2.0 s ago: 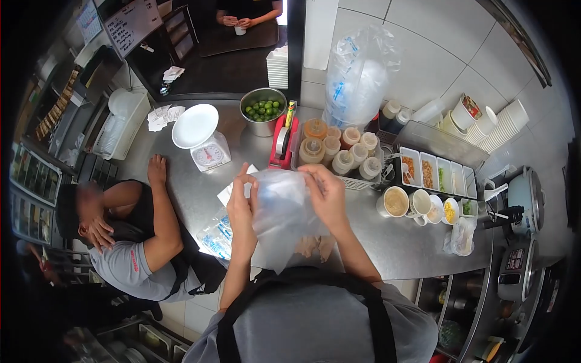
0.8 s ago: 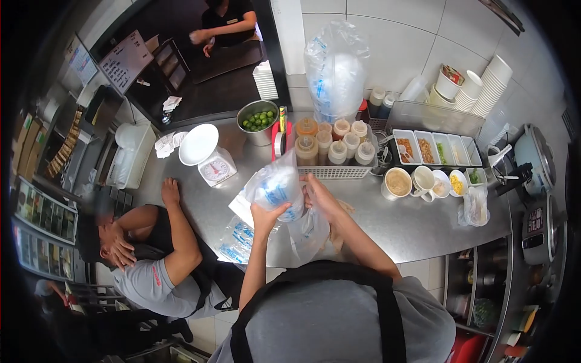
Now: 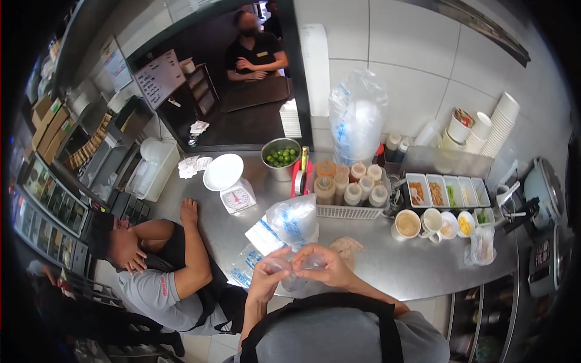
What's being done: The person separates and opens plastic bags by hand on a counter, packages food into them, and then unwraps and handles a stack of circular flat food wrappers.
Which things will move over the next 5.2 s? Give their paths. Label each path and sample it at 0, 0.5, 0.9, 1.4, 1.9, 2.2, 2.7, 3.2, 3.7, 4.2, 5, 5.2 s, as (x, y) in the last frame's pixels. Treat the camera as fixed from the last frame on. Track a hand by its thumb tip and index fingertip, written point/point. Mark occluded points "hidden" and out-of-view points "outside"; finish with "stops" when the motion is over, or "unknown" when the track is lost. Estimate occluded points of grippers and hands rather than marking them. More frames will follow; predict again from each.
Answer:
translucent plastic bag: (296, 274) (292, 278) (295, 278) (303, 243) (283, 216) (291, 217) (290, 220) (275, 225) (296, 207) (296, 98) hidden hidden
small blue-printed sleeve of plastic lids: (293, 222) (293, 222) (293, 222) (293, 222) (293, 222) (297, 228) (296, 231) (290, 236) (301, 224) (305, 116) (313, 137) (309, 137)
left hand: (287, 271)/(286, 253) (278, 262)/(284, 271) (285, 275)/(294, 282) (280, 220)/(280, 221) (279, 220)/(280, 218) (277, 227)/(269, 215) (304, 246)/(289, 219) (305, 244)/(293, 225) (277, 276)/(245, 246) (254, 291)/(241, 278) (287, 292)/(284, 283) (293, 293)/(293, 283)
right hand: (299, 274)/(297, 263) (300, 263)/(297, 264) (309, 247)/(305, 253) (315, 202)/(314, 204) (309, 213)/(304, 209) (314, 222)/(310, 213) (311, 220)/(308, 215) (292, 238)/(291, 216) (306, 220)/(307, 194) (303, 113)/(310, 95) (311, 133)/(308, 107) (304, 133)/(298, 105)

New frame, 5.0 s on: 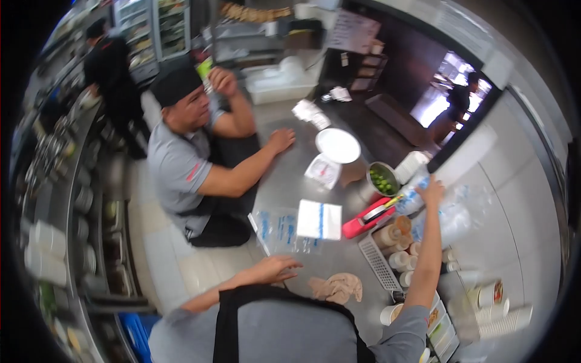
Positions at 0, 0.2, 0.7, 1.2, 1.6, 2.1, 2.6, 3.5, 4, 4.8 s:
large clear bag of plastic lids: (454, 214) (454, 214) (454, 214) (449, 214) (439, 221) stops
white stack of bags with blue band: (320, 220) (320, 220) (320, 220) (320, 220) (320, 220) (320, 220) (326, 233) (360, 283) (365, 278) (332, 264)
clear packet with blue print: (283, 231) (283, 231) (283, 231) (283, 231) (283, 231) (283, 231) (283, 231) (296, 240) (307, 223) (314, 230)
left hand: (296, 275)/(300, 266) (301, 280)/(307, 273) (412, 229)/(419, 223) (426, 232)/(430, 216) (413, 237)/(412, 228) (344, 200)/(348, 190) (319, 235)/(318, 223) (319, 239)/(330, 232) (319, 240)/(325, 231) (326, 241)/(341, 231)
right hand: (417, 192)/(433, 174) (417, 188)/(434, 168) (462, 237)/(464, 238) (434, 239)/(454, 228) (424, 245)/(437, 233) (432, 253)/(445, 246) (338, 263)/(354, 248) (361, 293)/(363, 288) (363, 289)/(366, 284) (336, 268)/(338, 263)

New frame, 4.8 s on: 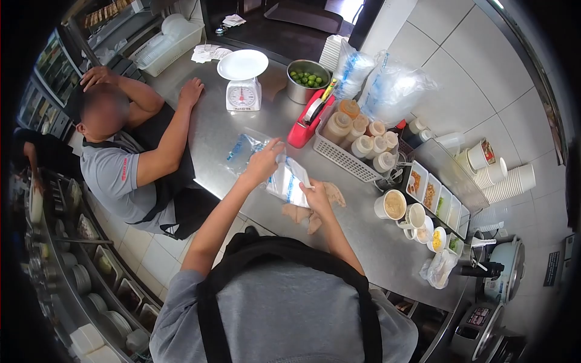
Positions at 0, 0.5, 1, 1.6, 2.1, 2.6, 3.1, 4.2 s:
white stack of bags with blue band: (290, 181) (297, 177) (281, 171) (248, 144) (267, 173) (270, 163) (272, 165) (292, 291)
clear packet with blue print: (256, 157) (270, 165) (285, 173) (252, 138) (265, 166) (269, 158) (265, 161) (287, 278)
left hand: (273, 162)/(283, 144) (289, 188)/(309, 155) (267, 160)/(265, 132) (220, 158)/(233, 148) (234, 153)/(237, 146) (242, 154)/(241, 141) (251, 157)/(252, 151) (290, 286)/(297, 281)
right hand: (298, 184)/(299, 177) (297, 185)/(296, 179) (293, 181)/(286, 176) (334, 129)/(331, 108) (274, 147)/(265, 145) (280, 152)/(284, 132) (285, 170)/(287, 164) (263, 307)/(263, 303)

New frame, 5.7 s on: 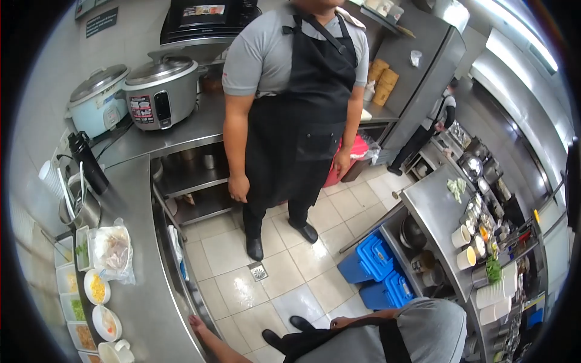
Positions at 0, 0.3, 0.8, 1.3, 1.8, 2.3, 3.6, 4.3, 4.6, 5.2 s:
bagged stack of round food wrappers: hidden hidden hidden (225, 321) (325, 358) hidden hidden hidden hidden hidden
left hand: (187, 320)/(188, 313) (182, 313)/(182, 307) (176, 312)/(176, 306) (221, 339)/(219, 332) outside outside outside outside outside unknown
right hand: (329, 329)/(330, 329) (336, 330)/(336, 330) (343, 330)/(342, 330) (329, 322)/(330, 317) (326, 323)/(312, 321) outside outside outside outside outside

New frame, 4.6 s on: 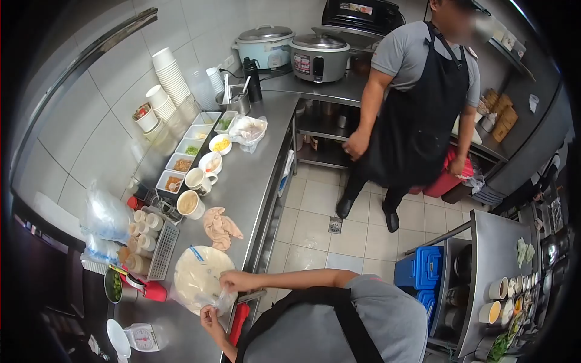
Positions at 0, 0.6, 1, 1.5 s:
left hand: (212, 309)/(212, 309) (218, 320)/(211, 315) (225, 304)/(221, 303) (173, 294)/(172, 299)
right hand: (225, 291)/(224, 287) (226, 290)/(223, 286) (233, 300)/(222, 291) (235, 258)/(232, 254)

